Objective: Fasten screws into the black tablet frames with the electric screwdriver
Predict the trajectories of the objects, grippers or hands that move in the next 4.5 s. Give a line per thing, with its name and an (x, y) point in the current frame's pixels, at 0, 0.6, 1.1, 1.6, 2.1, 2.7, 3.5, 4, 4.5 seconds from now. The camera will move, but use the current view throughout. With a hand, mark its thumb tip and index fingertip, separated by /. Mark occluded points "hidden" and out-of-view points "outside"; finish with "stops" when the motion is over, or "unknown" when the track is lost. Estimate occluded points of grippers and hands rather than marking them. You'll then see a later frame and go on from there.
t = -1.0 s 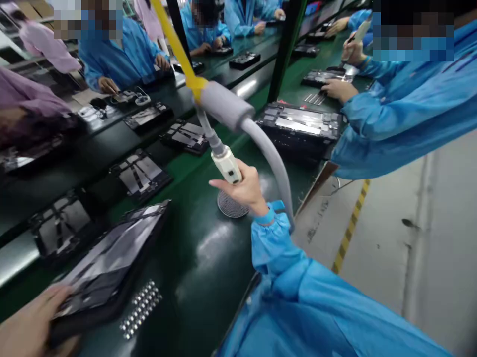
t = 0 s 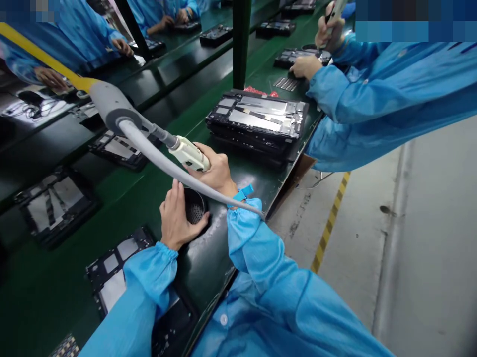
white electric screwdriver: (189, 156) (197, 150) (195, 148) (193, 148) (151, 187) (149, 192) outside (19, 304) (36, 295)
black tablet frame: (134, 288) (134, 288) (134, 288) (134, 301) (133, 293) (134, 286) (122, 317) (129, 309) (133, 305)
round black screw tray: (192, 205) (182, 193) (174, 186) (187, 225) stops
left hand: (205, 205)/(179, 176) (198, 192)/(165, 168) (188, 185)/(157, 170) (159, 249)/(157, 257) (163, 349)/(149, 329) (158, 352)/(158, 342) (89, 316)/(104, 307) (94, 309)/(102, 300) (98, 306)/(105, 293)
right hand: (187, 163)/(192, 141) (190, 157)/(191, 135) (189, 160)/(191, 139) (181, 165)/(190, 154) (118, 216)/(133, 201) (123, 219)/(135, 206) outside outside/(31, 333) outside/(34, 329)

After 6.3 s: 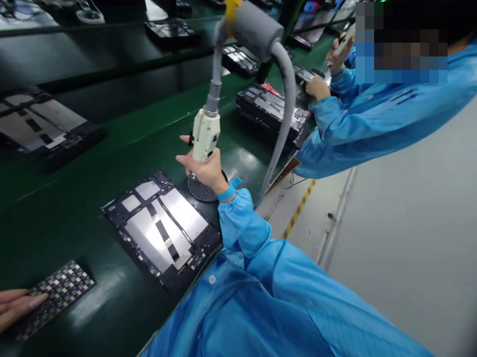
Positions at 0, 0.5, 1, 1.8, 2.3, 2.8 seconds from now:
white electric screwdriver: (205, 135) (192, 140) (174, 128) (94, 185) (96, 187) (98, 182)
black tablet frame: (162, 228) (162, 228) (162, 228) (147, 241) (155, 236) (168, 227)
right hand: (174, 154)/(179, 142) (169, 160)/(173, 149) (124, 164)/(131, 151) (57, 226)/(91, 219) (67, 223)/(94, 215) (61, 223)/(79, 220)

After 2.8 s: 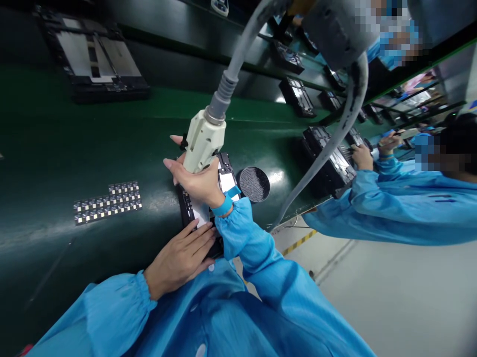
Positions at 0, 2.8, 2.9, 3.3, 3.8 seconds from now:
white electric screwdriver: (203, 141) (383, 178) (372, 182) (344, 182) (340, 181)
black tablet frame: (206, 205) (214, 107) stops
right hand: (163, 158)/(170, 162) (380, 182)/(375, 178) (367, 185)/(362, 181) (341, 183)/(338, 179) (337, 181)/(334, 178)

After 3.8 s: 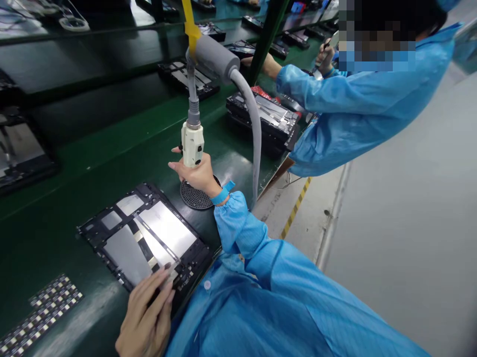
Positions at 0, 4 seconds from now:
white electric screwdriver: (192, 145) (100, 151)
left hand: (165, 288)/(174, 277) (91, 284)/(95, 276)
right hand: (163, 161)/(171, 151) (16, 213)/(53, 196)

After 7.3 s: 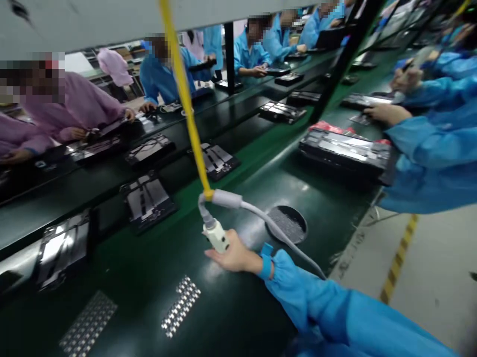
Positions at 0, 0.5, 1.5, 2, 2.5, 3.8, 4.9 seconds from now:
white electric screwdriver: (216, 236) (307, 187) (281, 195) (240, 230) (224, 248) (240, 229) (226, 247)
black tablet frame: (101, 292) (232, 279) (252, 277) (259, 290) (260, 283) (263, 286) (262, 279)
right hand: (207, 253)/(208, 247) (279, 205)/(281, 198) (266, 209)/(268, 202) (216, 277)/(215, 260) (202, 294)/(216, 278) (216, 267)/(213, 243) (208, 286)/(206, 269)

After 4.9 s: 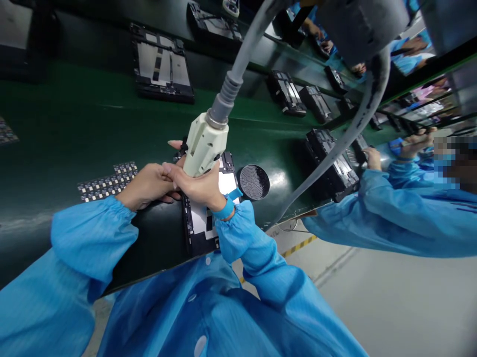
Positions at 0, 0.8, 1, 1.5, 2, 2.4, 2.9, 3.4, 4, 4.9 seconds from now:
white electric screwdriver: (204, 145) (293, 132) (310, 155) (271, 151) (272, 151) (228, 121) (220, 133) (203, 132) (201, 141) (253, 139)
black tablet frame: (210, 203) (207, 198) (207, 198) (207, 198) (207, 198) (207, 198) (197, 206) (207, 202) (213, 200) (193, 105)
notched sheet of small metal parts: (107, 183) (126, 174) (119, 175) (106, 179) (94, 182) (94, 182) (94, 182) (94, 182) (94, 182) hidden
left hand: (184, 181)/(185, 181) (150, 177)/(136, 172) unknown
right hand: (163, 164)/(168, 153) (215, 158)/(224, 148) (270, 157)/(270, 153) (247, 156)/(251, 148) (248, 155)/(255, 162) (185, 140)/(196, 144) (172, 146)/(180, 146) (160, 150)/(174, 157) (166, 155)/(181, 161) (218, 162)/(219, 142)

